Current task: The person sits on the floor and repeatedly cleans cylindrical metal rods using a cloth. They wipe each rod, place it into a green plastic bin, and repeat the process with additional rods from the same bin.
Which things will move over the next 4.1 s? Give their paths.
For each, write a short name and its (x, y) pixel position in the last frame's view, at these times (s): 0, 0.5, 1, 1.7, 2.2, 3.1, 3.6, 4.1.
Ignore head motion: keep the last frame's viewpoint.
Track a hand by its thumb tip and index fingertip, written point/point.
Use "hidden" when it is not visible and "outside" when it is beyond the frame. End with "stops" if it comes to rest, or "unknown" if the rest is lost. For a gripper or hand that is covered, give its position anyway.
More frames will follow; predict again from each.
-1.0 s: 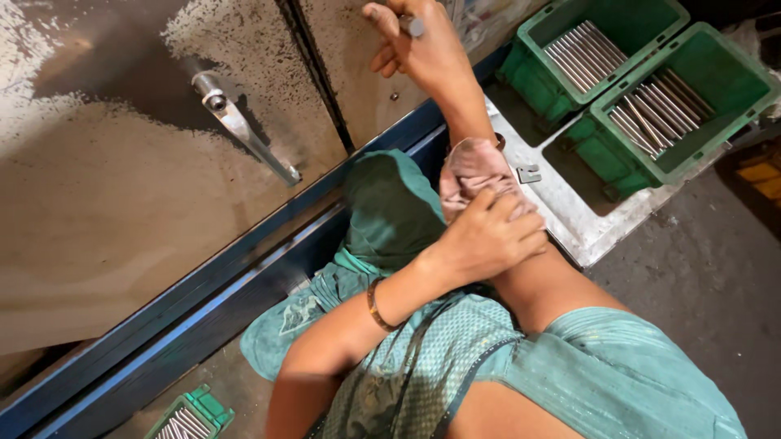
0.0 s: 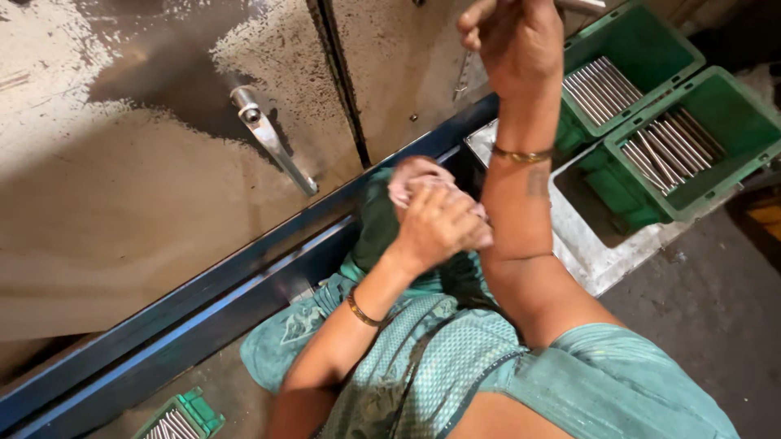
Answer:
pink cloth rag: (425, 185) (484, 153) (477, 121) stops
cylindrical metal rod: (582, 5) (510, 122) (532, 90) (416, 5) outside outside outside outside
beige sliding machine door with windows and handle: (140, 140) (140, 140) (140, 140) (140, 140) (140, 140) (140, 140) (140, 140) (71, 145)
left hand: (479, 225)/(476, 213) (484, 185)/(464, 118) (328, 134)/(329, 111) (293, 125)/(253, 81) (281, 63)/outside (263, 70)/(283, 17) (267, 83)/(288, 25) (277, 104)/(296, 61)
right hand: outside (493, 124)/(499, 123) (508, 82)/(526, 78) (386, 44)/outside outside outside outside outside

